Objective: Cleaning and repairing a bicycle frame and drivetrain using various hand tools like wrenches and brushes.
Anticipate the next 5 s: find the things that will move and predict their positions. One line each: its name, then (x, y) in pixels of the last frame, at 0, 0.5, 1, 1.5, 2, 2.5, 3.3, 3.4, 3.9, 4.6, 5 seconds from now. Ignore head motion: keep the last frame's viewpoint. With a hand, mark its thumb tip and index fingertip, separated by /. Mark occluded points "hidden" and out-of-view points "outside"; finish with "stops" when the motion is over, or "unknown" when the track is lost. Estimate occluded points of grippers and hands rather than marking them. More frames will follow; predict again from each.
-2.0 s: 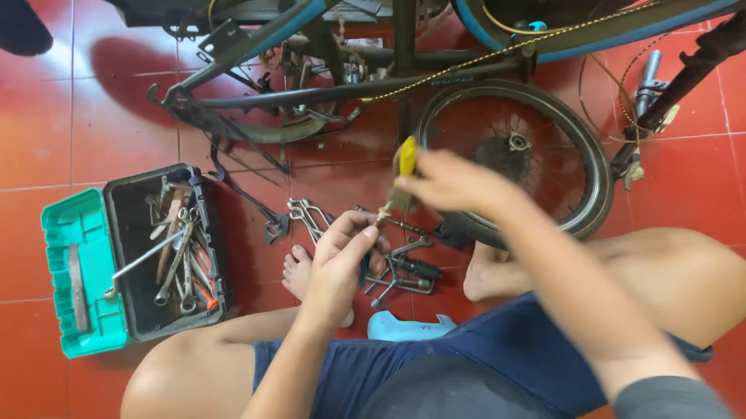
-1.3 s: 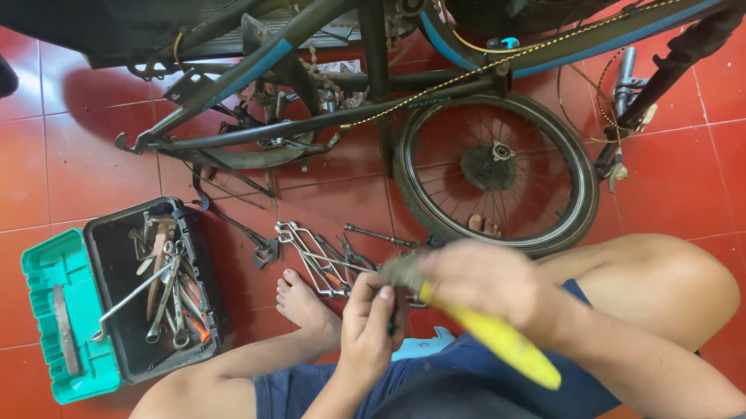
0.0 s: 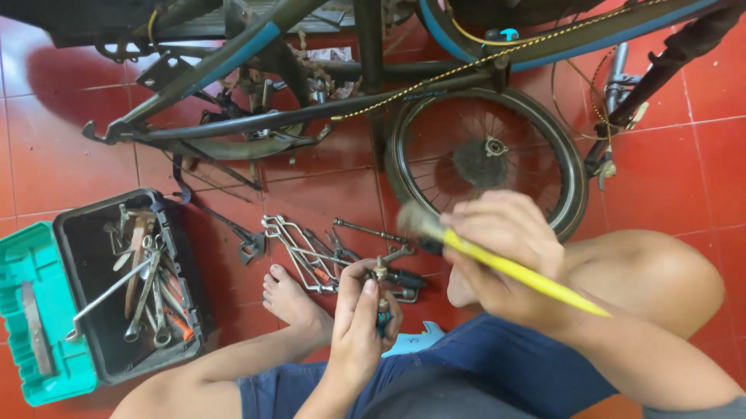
yellow-handled brush: (490, 261) (454, 302) (490, 293) (473, 260) (422, 272) (435, 262) (433, 264) (445, 256) (512, 210) (484, 230) (443, 257)
metal bolt assembly with teal piece: (381, 297) (382, 302) (382, 299) (382, 299) (391, 295) (401, 285) (393, 286) (400, 306) (374, 278) (376, 283) (398, 293)
left hand: (372, 281)/(386, 272) (363, 276)/(388, 252) (367, 273)/(390, 246) (369, 274)/(396, 249) (379, 286)/(390, 251) (389, 289)/(406, 289) (381, 291)/(384, 312) (392, 309)/(394, 326) (362, 276)/(369, 309) (367, 280)/(392, 275) (393, 298)/(402, 296)
right hand: (447, 251)/(456, 236) (434, 291)/(419, 276) (442, 302)/(444, 286) (445, 250)/(446, 240) (402, 299)/(398, 288) (414, 274)/(417, 286) (426, 275)/(423, 276) (431, 271)/(434, 274) (485, 219)/(491, 227) (466, 243)/(450, 209) (420, 283)/(412, 273)

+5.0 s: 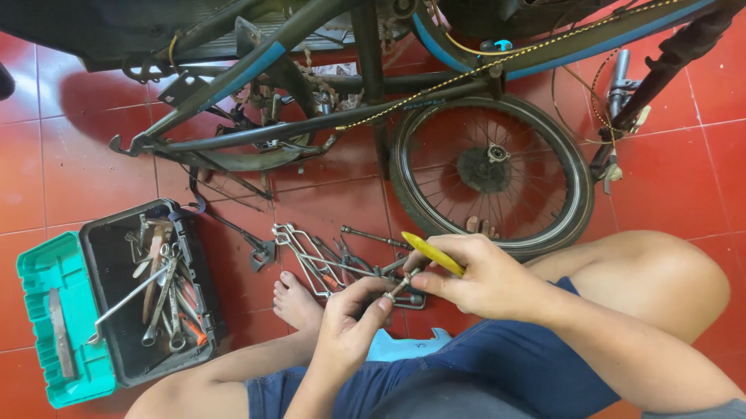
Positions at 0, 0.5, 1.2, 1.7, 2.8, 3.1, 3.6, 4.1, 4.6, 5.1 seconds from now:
yellow-handled brush: (436, 256) (442, 250) (450, 246) (463, 237) (466, 239) (468, 227) (443, 258) (441, 270) (430, 275) (445, 251)
metal bolt assembly with teal piece: (394, 292) (386, 285) (388, 283) (386, 281) (386, 278) (384, 278) (400, 288) (399, 293) (395, 295) (388, 287)
left hand: (390, 297)/(399, 296) (387, 294)/(381, 273) (387, 293)/(386, 275) (384, 289)/(387, 277) (385, 286)/(395, 279) (383, 285)/(394, 284) (399, 298)/(399, 285) (400, 302)/(399, 285) (399, 302)/(398, 284) (390, 296)/(387, 279)
right hand: (414, 281)/(407, 272) (416, 286)/(415, 268) (419, 267)/(408, 245) (427, 268)/(415, 225) (425, 271)/(406, 229) (429, 264)/(420, 230) (413, 285)/(405, 261) (417, 293)/(409, 275) (410, 289)/(428, 285) (421, 266)/(411, 253)

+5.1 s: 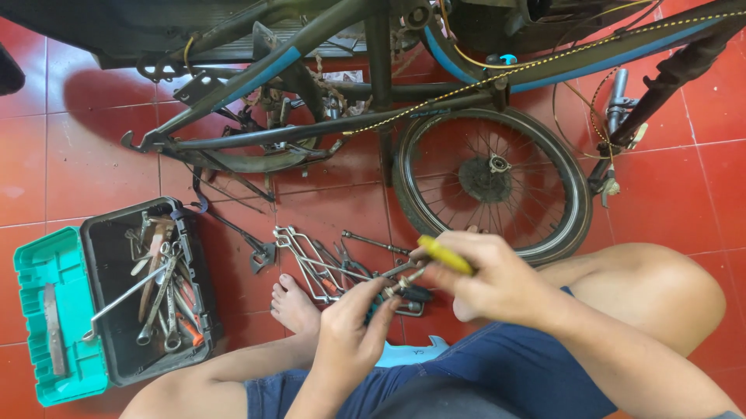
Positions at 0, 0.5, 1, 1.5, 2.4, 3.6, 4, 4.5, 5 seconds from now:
yellow-handled brush: (449, 257) (485, 303) (526, 270) (477, 329) (517, 270) (562, 223) (413, 261) (402, 273) (380, 305)
metal bolt assembly with teal piece: (392, 291) (404, 295) (403, 293) (404, 294) (403, 291) (159, 269) (175, 242) (211, 293) (290, 289)
left hand: (393, 300)/(391, 284) (400, 292)/(414, 312) (394, 292)/(415, 311) (393, 287)/(413, 312) (394, 286)/(412, 315) (146, 277)/(178, 277) (163, 246)/(197, 259) (206, 300)/(225, 302) (298, 292)/(295, 291)
right hand: (426, 272)/(416, 258) (447, 301)/(434, 276) (466, 253)/(467, 226) (419, 332)/(425, 301) (473, 260)/(462, 234) (533, 235)/(526, 221) (412, 269)/(412, 264) (411, 282)/(408, 282) (383, 319)/(393, 297)

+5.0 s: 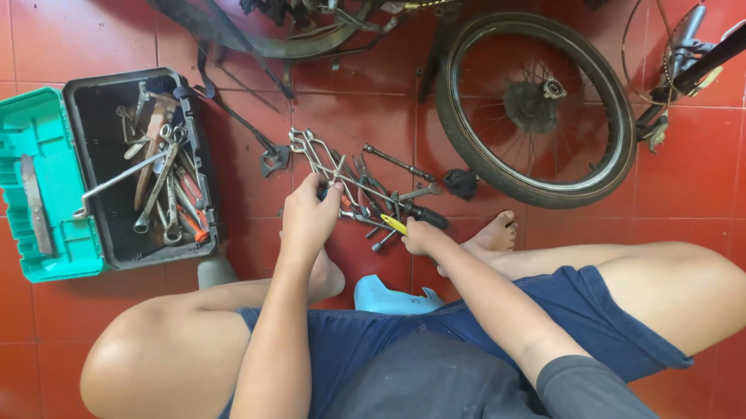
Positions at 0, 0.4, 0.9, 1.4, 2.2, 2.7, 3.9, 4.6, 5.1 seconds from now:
yellow-handled brush: (397, 226) (397, 232) (367, 240) (360, 252) (325, 262) (363, 206) (322, 223) (343, 218) (337, 210)
metal bolt assembly with teal piece: (330, 184) hidden hidden hidden hidden (312, 233) hidden (328, 210) (325, 212)
left hand: (341, 187)/(334, 188) (319, 224)/(315, 221) (324, 222)/(319, 219) (319, 222)/(313, 218) (309, 221)/(302, 215) (307, 235)/(299, 231) (320, 218)/(319, 223) (330, 209)/(327, 212) (321, 197)/(330, 197)
right hand: (400, 239)/(410, 221) (400, 235)/(404, 221) (375, 209)/(380, 198) (377, 222)/(381, 213) (346, 232)/(350, 220) (371, 214)/(391, 193) (340, 222)/(347, 204) (356, 220)/(362, 205) (366, 220)/(366, 202)

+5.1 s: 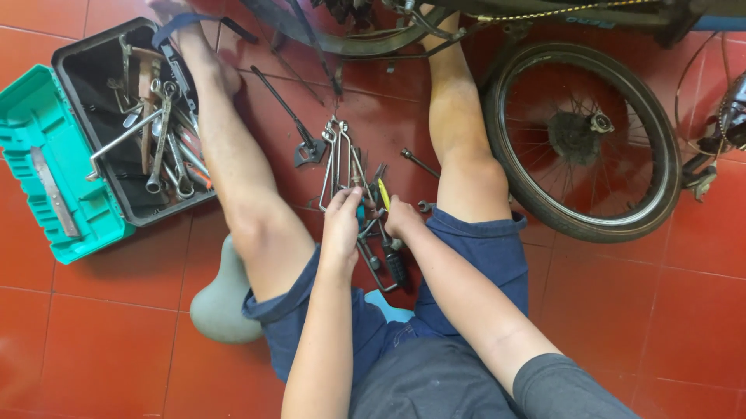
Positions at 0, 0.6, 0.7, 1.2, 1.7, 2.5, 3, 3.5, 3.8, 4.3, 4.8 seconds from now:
metal bolt assembly with teal piece: (359, 204) (351, 209) (361, 218) (356, 218) (374, 224) (388, 284) (390, 272) (355, 230) (352, 212) (362, 218) (357, 197)
Y-shaped socket wrench: (367, 239) (368, 244) (377, 251) (385, 207) (411, 220) (445, 263) (452, 259) (405, 208) (377, 211) (376, 213) hidden
left hand: (358, 189)/(366, 190) (345, 195)/(352, 194) (357, 203)/(366, 198) (354, 210)/(357, 210) (375, 214)/(380, 212) (375, 278)/(392, 283) (377, 268)/(396, 271) (351, 223)/(358, 222) (358, 209)/(357, 208) (365, 224)/(361, 218) (371, 208)/(369, 200)
right hand: (392, 221)/(393, 203) (368, 260)/(359, 230) (356, 252)/(363, 243) (368, 205)/(382, 197) (403, 214)/(397, 189) (418, 262)/(417, 251) (413, 252)/(424, 242) (390, 199)/(394, 193) (372, 212)/(370, 204) (380, 219)/(375, 210) (378, 201)/(383, 191)

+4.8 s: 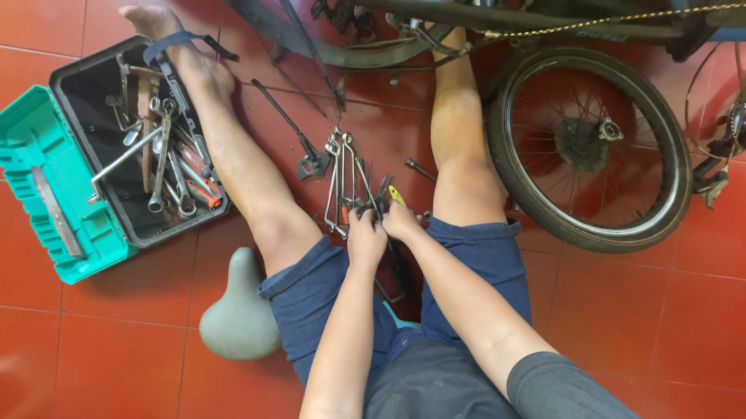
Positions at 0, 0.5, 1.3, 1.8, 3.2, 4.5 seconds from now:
left hand: (378, 223)/(375, 214) (374, 220)/(375, 207) (385, 226)/(372, 213) (378, 227)/(369, 211) (365, 215)/(363, 218) (399, 233)/(391, 222)
right hand: (385, 213)/(389, 202) (372, 224)/(374, 214) (392, 220)/(388, 216) (403, 244)/(406, 230) (413, 226)/(413, 218) (422, 233)/(419, 217)

